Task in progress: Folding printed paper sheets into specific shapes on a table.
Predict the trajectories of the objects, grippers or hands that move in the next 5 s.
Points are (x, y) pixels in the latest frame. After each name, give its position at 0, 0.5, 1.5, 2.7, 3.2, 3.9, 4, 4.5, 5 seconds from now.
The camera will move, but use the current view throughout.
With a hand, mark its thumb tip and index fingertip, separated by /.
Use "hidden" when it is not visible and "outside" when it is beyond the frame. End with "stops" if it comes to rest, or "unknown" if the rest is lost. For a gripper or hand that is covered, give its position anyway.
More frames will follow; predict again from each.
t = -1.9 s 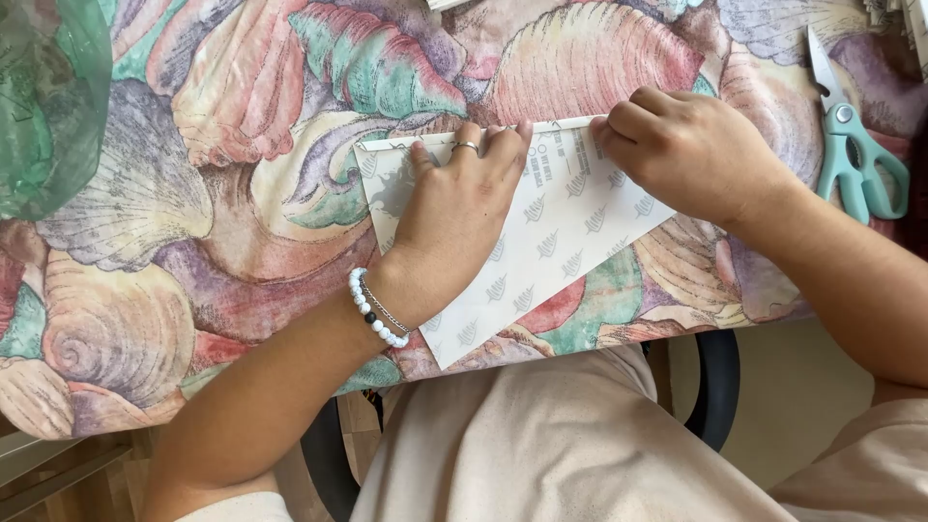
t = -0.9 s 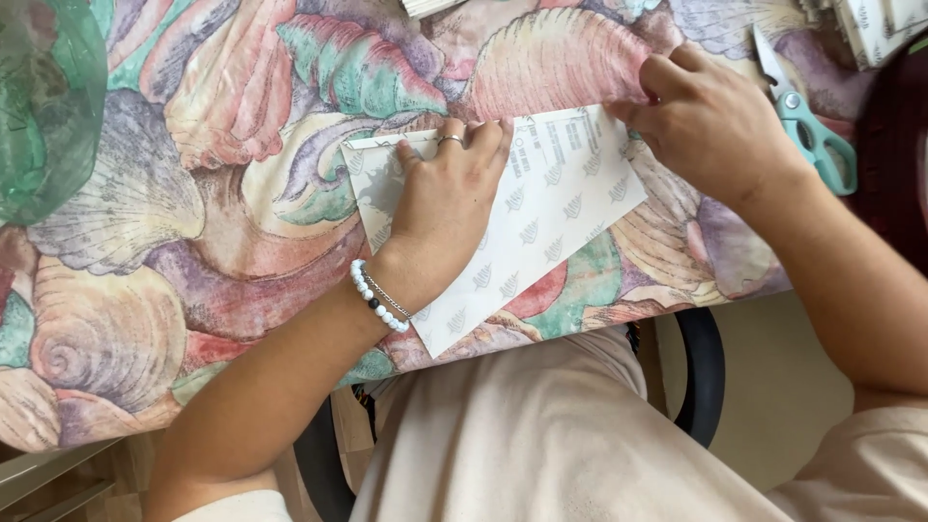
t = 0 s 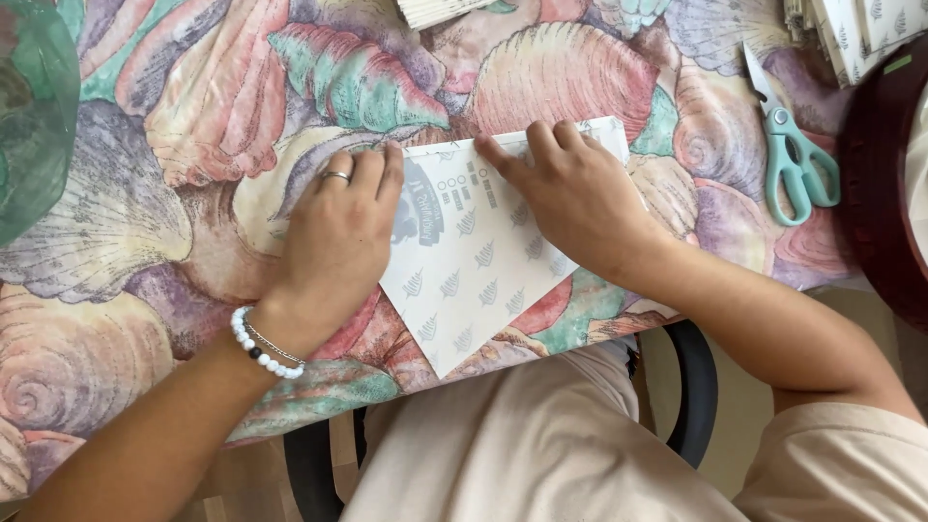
white leaf-printed paper sheet: (478, 232) (490, 231) (489, 223) (626, 86) (626, 97) (633, 85) (630, 82) (581, 116) (563, 154)
left hand: (377, 195)/(391, 149) (364, 190)/(400, 144) (511, 171)/(497, 111) (488, 138)/(485, 127) (489, 146)/(482, 139) (482, 153)/(477, 158) (485, 155)/(476, 157) (480, 222)/(370, 68) (403, 149)/(417, 125)
right hand: (542, 173)/(484, 140) (640, 145)/(609, 120) (683, 182)/(693, 135) (626, 160)/(674, 100) (615, 165)/(669, 106) (632, 165)/(693, 89) (632, 163)/(694, 89) (706, 126)/outside (550, 94)/(484, 71)

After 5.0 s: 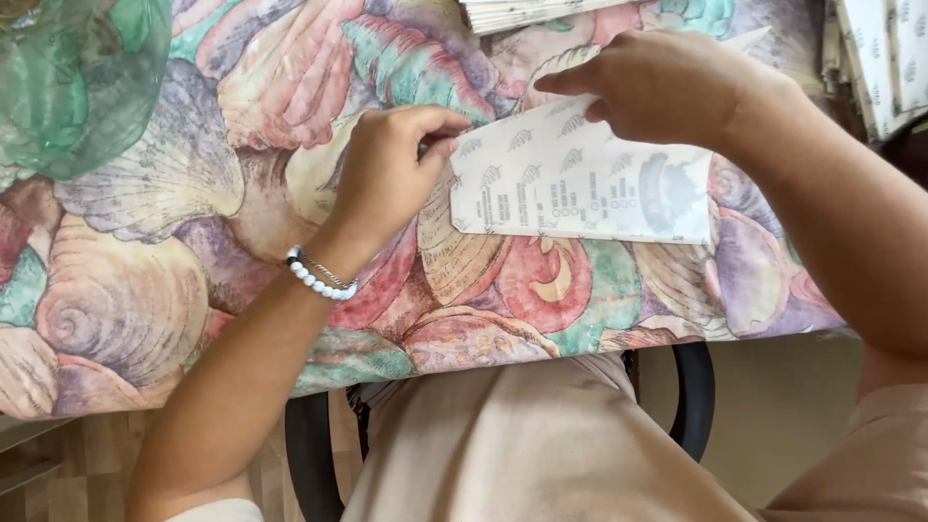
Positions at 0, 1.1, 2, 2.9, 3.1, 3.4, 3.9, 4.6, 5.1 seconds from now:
white leaf-printed paper sheet: (602, 167) (606, 132) (603, 138) (631, 153) (628, 149) (627, 137) (583, 123) (580, 148) (609, 153)
left hand: (454, 143)/(471, 122) (450, 125)/(463, 109) (447, 136)/(462, 121) (490, 222)/(499, 211) (498, 225)/(501, 218) (499, 226)/(497, 222) (489, 227)/(487, 228) (478, 224)/(490, 221) (497, 219)/(497, 190)
right hand: (597, 111)/(537, 83) (707, 110)/(715, 53) (703, 95)/(735, 87) (553, 241)/(551, 216) (552, 240)/(550, 220) (573, 193)/(552, 179) (552, 185)/(541, 177) (503, 97)/(496, 90) (548, 205)/(543, 200)

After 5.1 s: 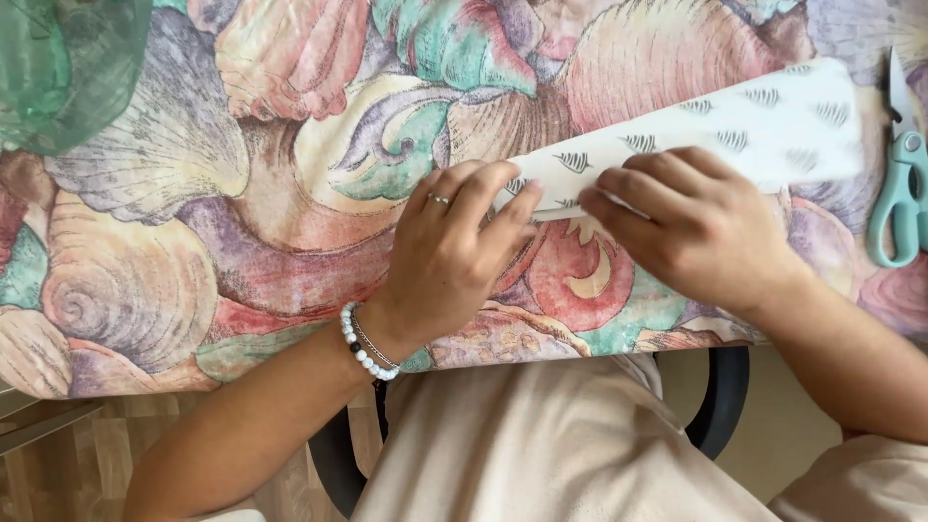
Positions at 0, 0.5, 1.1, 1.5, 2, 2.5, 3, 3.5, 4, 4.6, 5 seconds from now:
white leaf-printed paper sheet: (674, 142) (667, 149) (657, 132) (667, 145) (654, 150) (662, 152) (660, 153) (660, 151) (666, 147) (670, 148) (660, 148)
left hand: (532, 214)/(535, 182) (520, 212)/(524, 210) (518, 212)/(519, 210) (505, 201)/(500, 213) (515, 215)/(516, 223) (514, 210)/(530, 213) (529, 215)/(536, 208) (512, 225)/(537, 209) (516, 218)/(556, 192) (538, 221)/(556, 209) (534, 220)/(556, 206)
right hand: (592, 199)/(586, 193) (595, 207)/(588, 202) (584, 121)/(578, 124) (583, 215)/(577, 210) (600, 211)/(587, 205) (661, 198)/(654, 192) (721, 190)/(701, 185) (753, 179)/(730, 176) (764, 176)/(732, 178) (766, 178)/(732, 182) (737, 186)/(717, 185)

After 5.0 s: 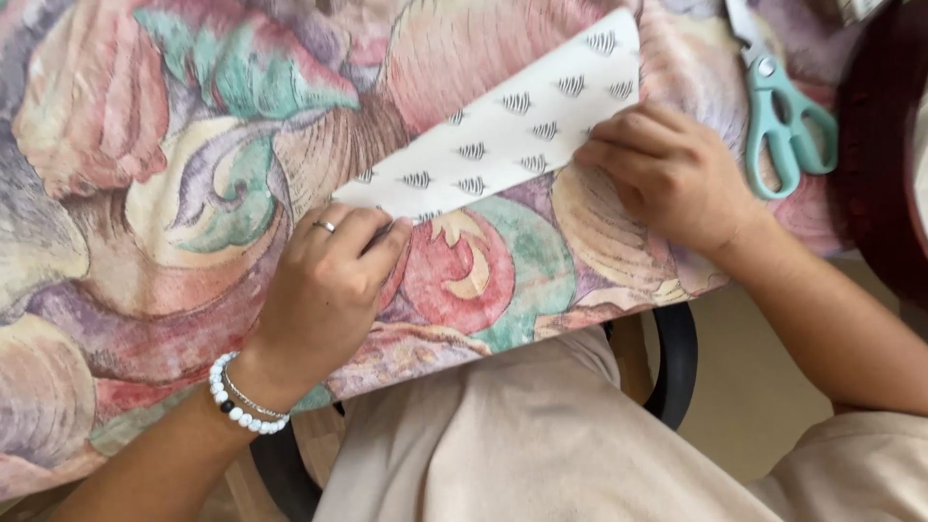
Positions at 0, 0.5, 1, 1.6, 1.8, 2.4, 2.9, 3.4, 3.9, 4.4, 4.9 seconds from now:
left hand: (383, 237)/(403, 218) (379, 247)/(405, 226) (407, 229)/(409, 220) (400, 232)/(412, 220) (400, 231)/(409, 222) (387, 245)/(450, 191) (375, 244)/(455, 200) (373, 242)/(457, 198) (400, 241)/(456, 198) (403, 239)/(450, 193) (422, 222)/(456, 208)
right hand: (600, 152)/(579, 156) (570, 177)/(557, 174) (570, 159)/(534, 172) (563, 163)/(552, 167) (554, 176)/(544, 168) (522, 198)/(496, 188) (609, 143)/(581, 151) (575, 154)/(565, 156) (433, 172)/(413, 128) (572, 50)/(582, 21) (577, 153)/(550, 153)

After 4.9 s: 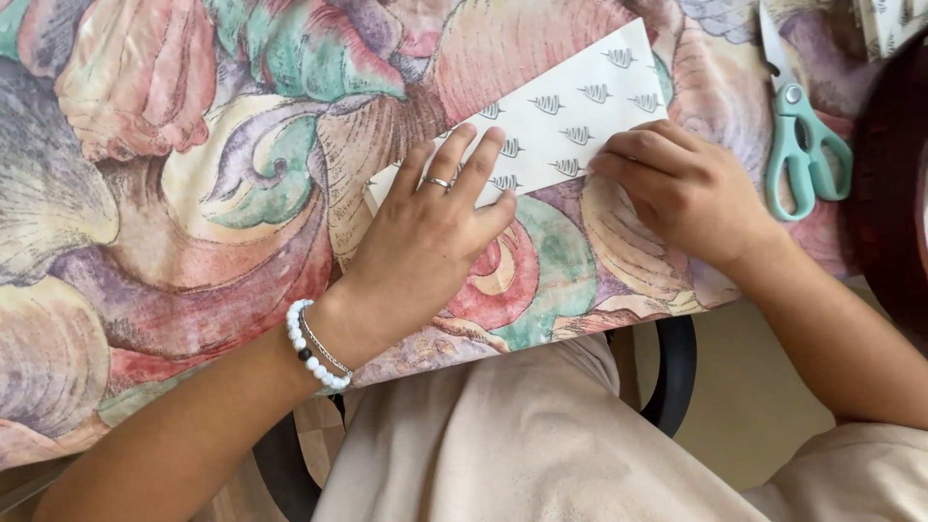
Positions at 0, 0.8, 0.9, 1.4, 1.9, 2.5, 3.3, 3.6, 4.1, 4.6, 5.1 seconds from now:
white leaf-printed paper sheet: (534, 133) (557, 123) (554, 122) (539, 127) (558, 122) (544, 129) (531, 139) (530, 142) (527, 144) (526, 141) (523, 153)
left hand: (468, 214)/(502, 203) (435, 203)/(511, 172) (434, 205)/(510, 174) (454, 209)/(505, 172) (451, 212)/(507, 173) (470, 204)/(496, 190) (415, 235)/(437, 233) (431, 240)/(433, 235) (412, 243)/(437, 221) (409, 242)/(426, 240) (408, 241)/(436, 231)
right hand: (621, 160)/(595, 159) (671, 149)/(642, 152) (667, 151)/(641, 150) (549, 153)/(525, 102) (657, 53)/(660, 25) (627, 148)/(608, 131) (554, 189)/(531, 211) (520, 205)/(497, 210) (524, 284)/(493, 210) (473, 171)/(459, 139) (603, 134)/(607, 121)

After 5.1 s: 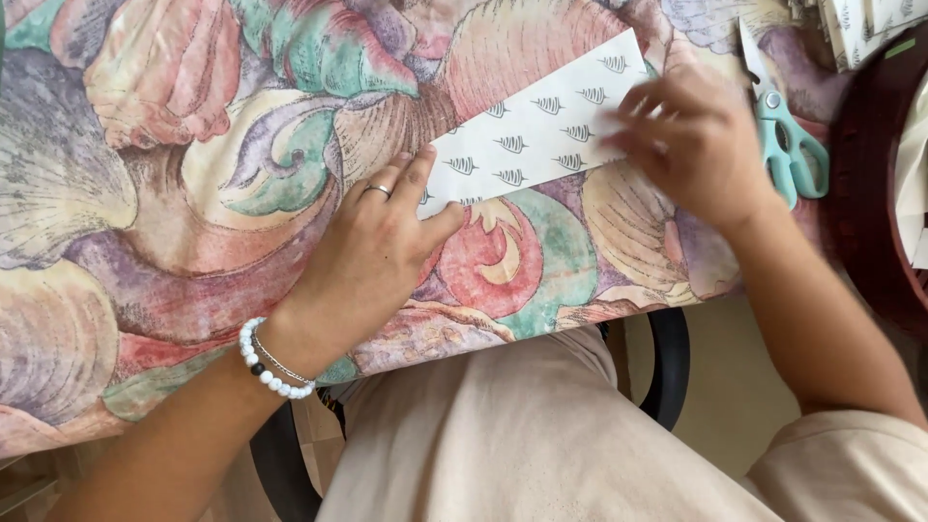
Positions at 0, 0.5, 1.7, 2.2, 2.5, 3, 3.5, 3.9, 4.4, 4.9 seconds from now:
white leaf-printed paper sheet: (529, 133) (537, 133) (525, 146) (615, 63) (698, 2) outside stops
left hand: (416, 227)/(443, 217) (431, 220)/(470, 210) (381, 235)/(417, 160) (332, 164)/(341, 54) (215, 11)/outside outside outside outside outside outside
right hand: (598, 130)/(601, 118) (523, 180)/(505, 115) (544, 103)/(560, 67) outside unknown

